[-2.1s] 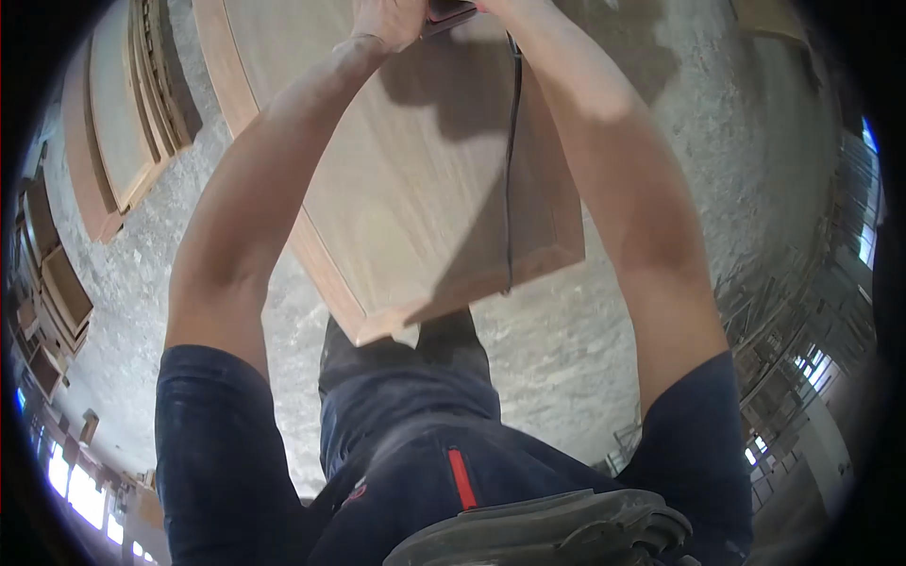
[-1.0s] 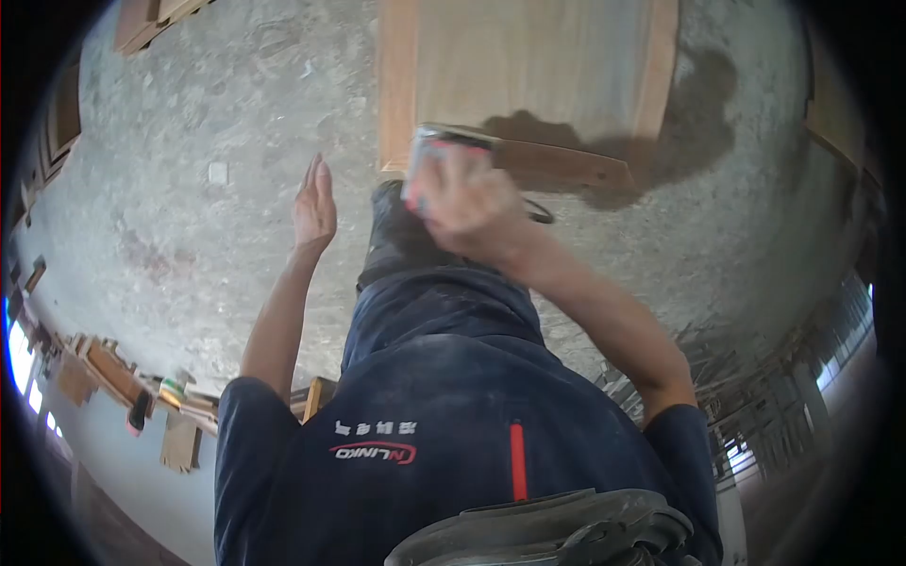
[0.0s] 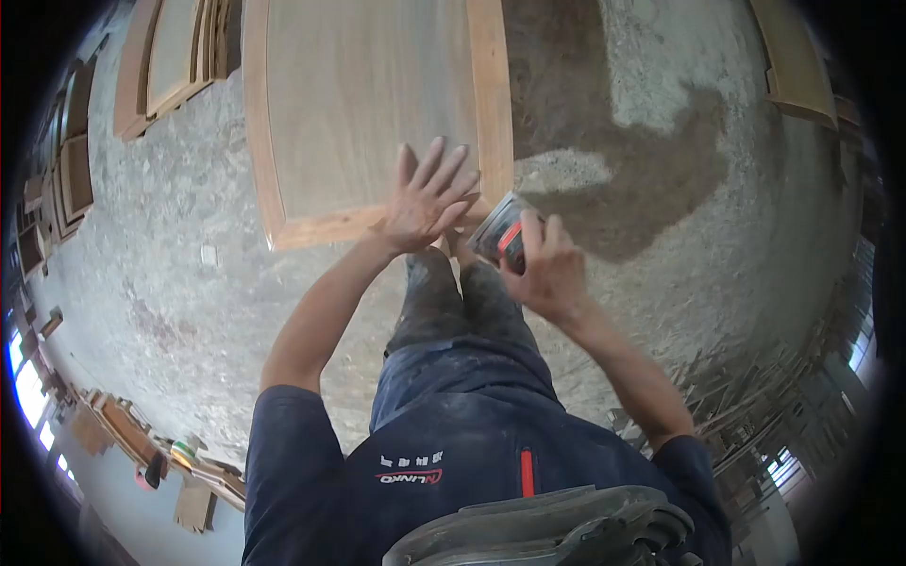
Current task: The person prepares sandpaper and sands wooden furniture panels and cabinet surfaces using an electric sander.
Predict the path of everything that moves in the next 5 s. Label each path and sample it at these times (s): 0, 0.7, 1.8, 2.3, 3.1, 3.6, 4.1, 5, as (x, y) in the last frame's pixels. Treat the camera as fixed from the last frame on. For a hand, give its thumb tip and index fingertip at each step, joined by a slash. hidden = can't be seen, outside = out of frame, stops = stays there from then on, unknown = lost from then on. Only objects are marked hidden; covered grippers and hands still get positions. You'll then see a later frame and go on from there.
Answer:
red and black electric sander: (508, 236) (497, 9) (588, 152) (494, 215) (269, 279) (411, 251) (551, 251) (317, 241)
left hand: (463, 204)/(474, 168) (431, 13)/outside (462, 215)/(438, 186) (491, 260)/(451, 238) (270, 306)/(262, 280) (419, 286)/(400, 249) (459, 254)/(454, 220) (301, 299)/(285, 286)
right hand: (509, 257)/(527, 212) (486, 7)/outside (594, 164)/(595, 121) (511, 228)/(479, 177) (289, 290)/(271, 254) (430, 266)/(428, 234) (561, 266)/(564, 218) (302, 285)/(289, 255)

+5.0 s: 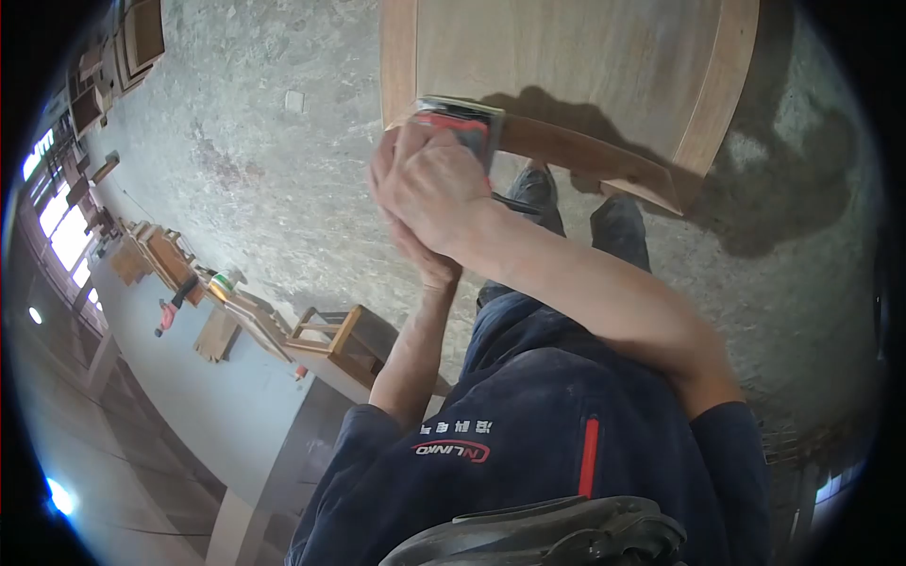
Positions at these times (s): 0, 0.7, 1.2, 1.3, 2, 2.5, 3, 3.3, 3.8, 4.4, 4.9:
red and black electric sander: (456, 137) (757, 234) (366, 85) (342, 117) (344, 122) (348, 104) (369, 21) outside (440, 40) (623, 101) (687, 224)
black power cord: (518, 207) (518, 207) (518, 207) (518, 207) (518, 207) (518, 207) (518, 207) (518, 207) (518, 207) (518, 207) (790, 214)
left hand: (418, 208)/(394, 179) (634, 253)/(640, 239) (445, 125)/(421, 147) (437, 121)/(443, 133) (437, 118)/(445, 118) (434, 134)/(445, 120) (431, 137)/(454, 122) (424, 122)/(443, 113) (550, 154)/(555, 136) (692, 196)/(663, 180) (815, 164)/(778, 123)
right hand: (422, 189)/(414, 146) (753, 264)/(782, 207) (404, 80)/(322, 64) (369, 108)/(300, 106) (359, 115)/(305, 123) (362, 85)/(308, 114) outside/(329, 26) outside (468, 8)/(397, 41) (610, 98)/(581, 70) (699, 254)/(677, 247)

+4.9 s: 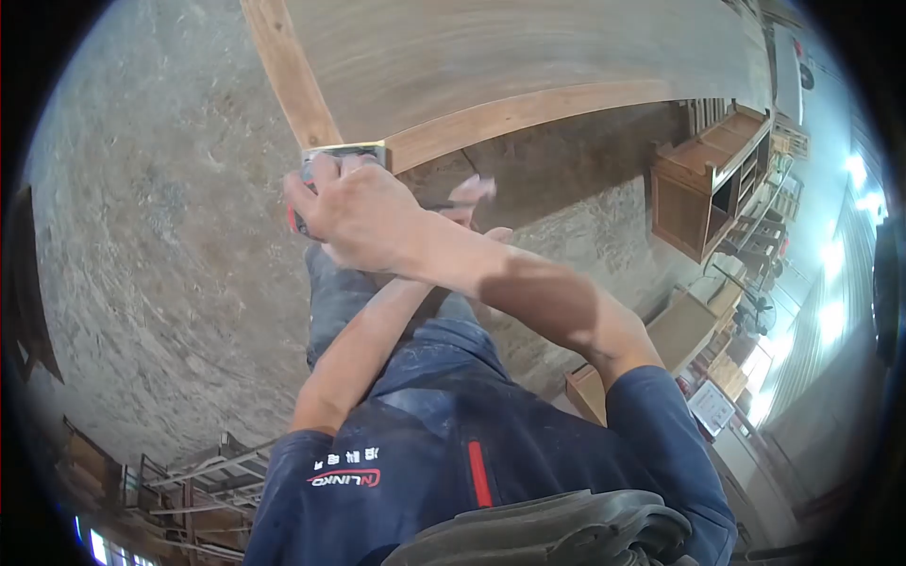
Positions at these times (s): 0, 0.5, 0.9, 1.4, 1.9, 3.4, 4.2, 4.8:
red and black electric sander: (337, 181) (558, 129) (484, 202) (421, 235) (400, 253) (443, 264) (613, 152) (608, 153)
black power cord: (456, 207) (300, 266) (126, 227) outside (323, 60) hidden outside outside
left hand: (499, 231)/(478, 193) (174, 302)/(172, 300) unknown
right hand: (331, 222)/(314, 194) (553, 127)/(574, 101) (479, 214)/(507, 183) (433, 253)/(433, 235) (403, 269)/(408, 252) (450, 276)/(447, 262) (621, 173)/(608, 157) (610, 166)/(598, 156)

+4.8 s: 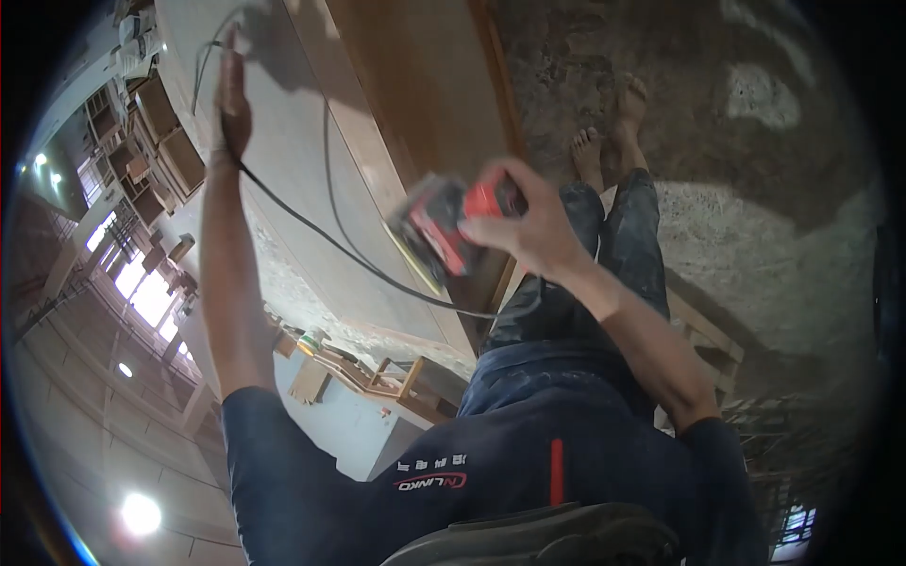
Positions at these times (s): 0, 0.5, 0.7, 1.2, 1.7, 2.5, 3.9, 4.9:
red and black electric sander: (450, 226) (375, 20) (418, 132) hidden (385, 69) hidden hidden hidden
black power cord: (304, 222) (204, 107) (209, 34) outside outside hidden hidden hidden
left hand: (222, 60)/(225, 27) (216, 46)/(226, 23) (231, 4)/outside outside outside unknown
right hand: (471, 228)/(478, 192) (394, 8)/outside (439, 121)/(454, 101) unknown

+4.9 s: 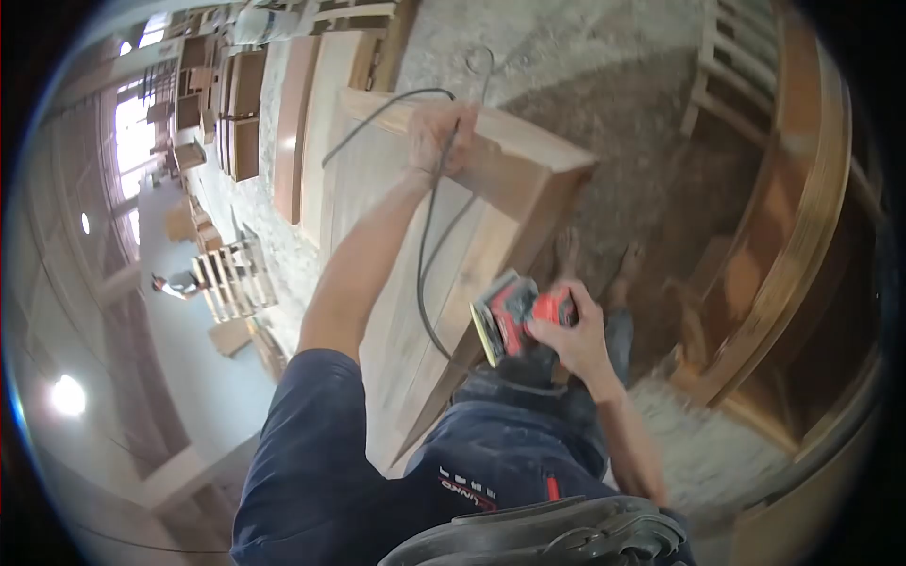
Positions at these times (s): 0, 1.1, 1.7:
red and black electric sander: (518, 317) (644, 325) (602, 281)
black power cord: (423, 255) (624, 391) (624, 391)
left hand: (460, 110)/(463, 117) (502, 341)/(469, 295) (478, 322)/(457, 291)
right hand: (534, 322)/(551, 299) (651, 348)/(684, 320) (612, 297)/(632, 263)

